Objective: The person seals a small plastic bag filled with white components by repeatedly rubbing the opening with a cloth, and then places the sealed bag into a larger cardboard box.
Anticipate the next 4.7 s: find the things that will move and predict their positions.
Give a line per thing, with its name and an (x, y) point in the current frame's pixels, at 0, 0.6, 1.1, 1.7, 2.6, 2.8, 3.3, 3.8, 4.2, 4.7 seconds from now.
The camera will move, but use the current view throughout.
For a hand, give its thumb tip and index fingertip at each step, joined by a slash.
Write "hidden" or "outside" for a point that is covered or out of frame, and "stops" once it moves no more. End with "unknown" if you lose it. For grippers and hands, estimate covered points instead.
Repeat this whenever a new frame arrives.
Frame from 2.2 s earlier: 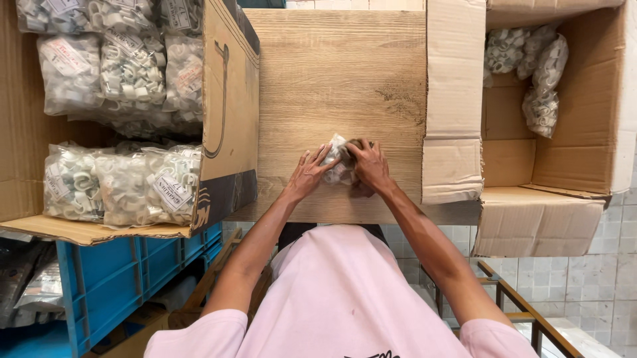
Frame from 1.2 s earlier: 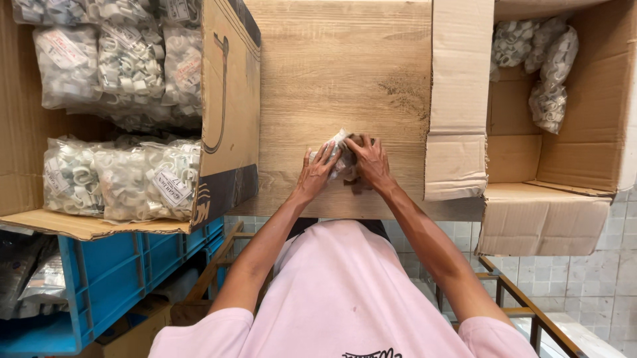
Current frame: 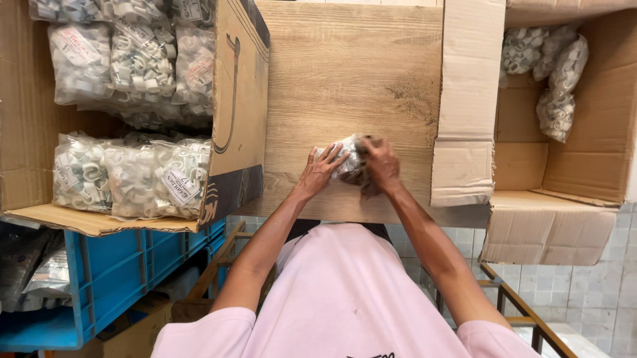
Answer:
brown cloth: (367, 166) (372, 138) (363, 152) (371, 167) (364, 165) (368, 175) (352, 151) (359, 158) (361, 159) (366, 152)
left hand: (327, 171)/(350, 154) (327, 170)/(351, 155) (327, 170)/(351, 154) (332, 170)/(338, 148) (324, 162)/(338, 142) (341, 173)/(328, 143) (336, 171)/(329, 143) (332, 169)/(331, 144) (323, 166)/(341, 151) (344, 171)/(336, 146)
right hand: (367, 155)/(361, 141) (381, 129)/(372, 118) (369, 145)/(356, 132) (373, 153)/(371, 141) (361, 157)/(356, 143) (368, 161)/(365, 149) (351, 144)/(347, 131) (365, 145)/(362, 132) (360, 151)/(351, 141) (369, 143)/(361, 134)

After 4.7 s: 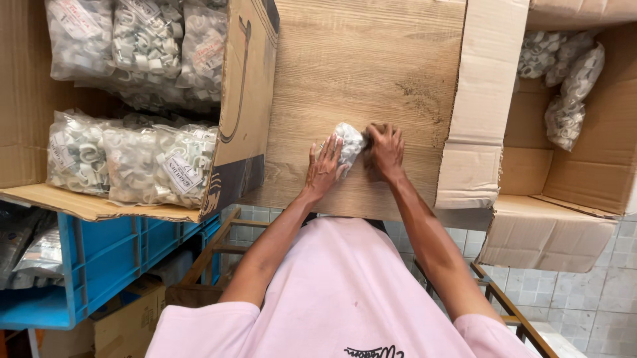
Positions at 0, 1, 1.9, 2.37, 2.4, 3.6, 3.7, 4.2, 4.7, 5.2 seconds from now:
small plastic bag of white clips: (344, 149) (339, 148) (348, 145) (351, 149) (352, 150) (354, 150) (358, 143) (356, 150) (354, 159) (378, 159)
brown cloth: (372, 149) (360, 150) (365, 159) (398, 173) (398, 173) (400, 166) stops
left hand: (348, 166)/(341, 140) (336, 165)/(335, 128) (344, 165)/(342, 135) (343, 169)/(339, 139) (342, 169)/(338, 139) (345, 158)/(344, 139) (348, 155)/(342, 131) (349, 157)/(344, 133) (353, 139)/(345, 115) (378, 167)/(362, 130)
right hand: (375, 140)/(368, 130) (360, 152)/(347, 143) (365, 156)/(356, 150) (387, 165)/(386, 151) (387, 164)/(389, 148) (343, 144)/(358, 140) (356, 141)/(367, 131) (402, 150)/(377, 141) (357, 179)/(365, 151) (378, 167)/(400, 145)

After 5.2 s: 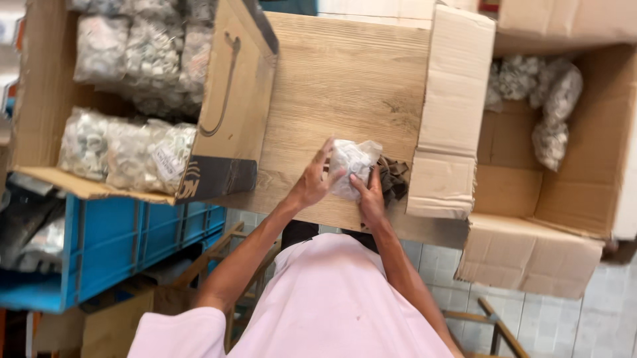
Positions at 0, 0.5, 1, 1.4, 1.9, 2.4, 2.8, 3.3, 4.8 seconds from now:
small plastic bag of white clips: (352, 167) (324, 137) (176, 19) outside outside (205, 11) stops
small plastic bag of white clips: (494, 94) (494, 94) (494, 94) (494, 94) (494, 94) (494, 94) (494, 94) (494, 94) (537, 109)
left hand: (345, 170)/(332, 136) (312, 164)/(288, 123) (145, 26)/outside outside (183, 21)/outside (198, 44)/(196, 1) (348, 127)/(369, 99) (500, 205)/(526, 191) (529, 119)/(540, 104)
right hand: (346, 171)/(373, 154) (326, 145)/(344, 120) (134, 11)/outside (175, 14)/outside (183, 8)/outside (218, 43)/(230, 3) (365, 130)/(382, 102) (503, 210)/(519, 197) (540, 126)/(529, 136)

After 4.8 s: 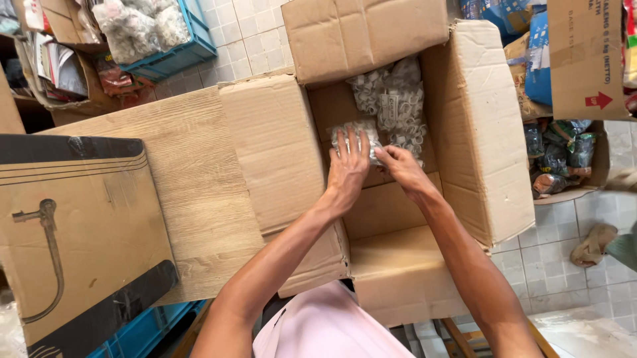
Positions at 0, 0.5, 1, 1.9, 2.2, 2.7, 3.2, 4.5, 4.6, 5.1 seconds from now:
brown cloth: (273, 234) (273, 234) (273, 234) (250, 267) (267, 247) (242, 238) (242, 231) (249, 239) (234, 244) (241, 246)
small plastic bag of white clips: (355, 142) (305, 243) (188, 277) (207, 255) (205, 253) (206, 253) stops
left hand: (358, 150)/(363, 132) (295, 268)/(309, 254) (192, 288)/(195, 279) (222, 266)/(208, 244) (219, 264)/(210, 243) stops
right hand: (377, 149)/(374, 159) (328, 221)/(324, 207) (199, 279)/(211, 252) (235, 255)/(240, 234) (256, 244)/(246, 231) (241, 233)/(228, 220) (241, 231)/(227, 221) (248, 239)/(230, 224) (229, 243)/(211, 231) (244, 250)/(223, 234)

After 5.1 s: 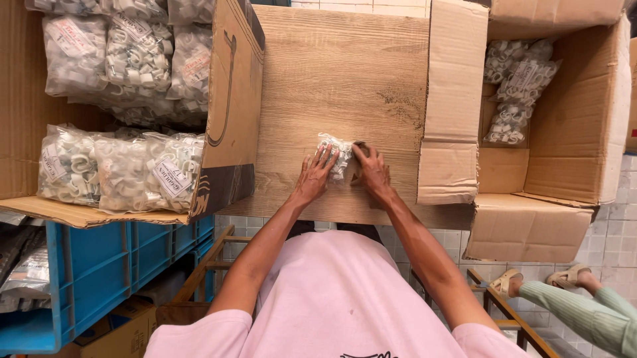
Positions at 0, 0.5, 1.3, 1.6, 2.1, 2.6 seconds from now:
brown cloth: (362, 163) (366, 164) (373, 170) (363, 173) (354, 162) (357, 162)

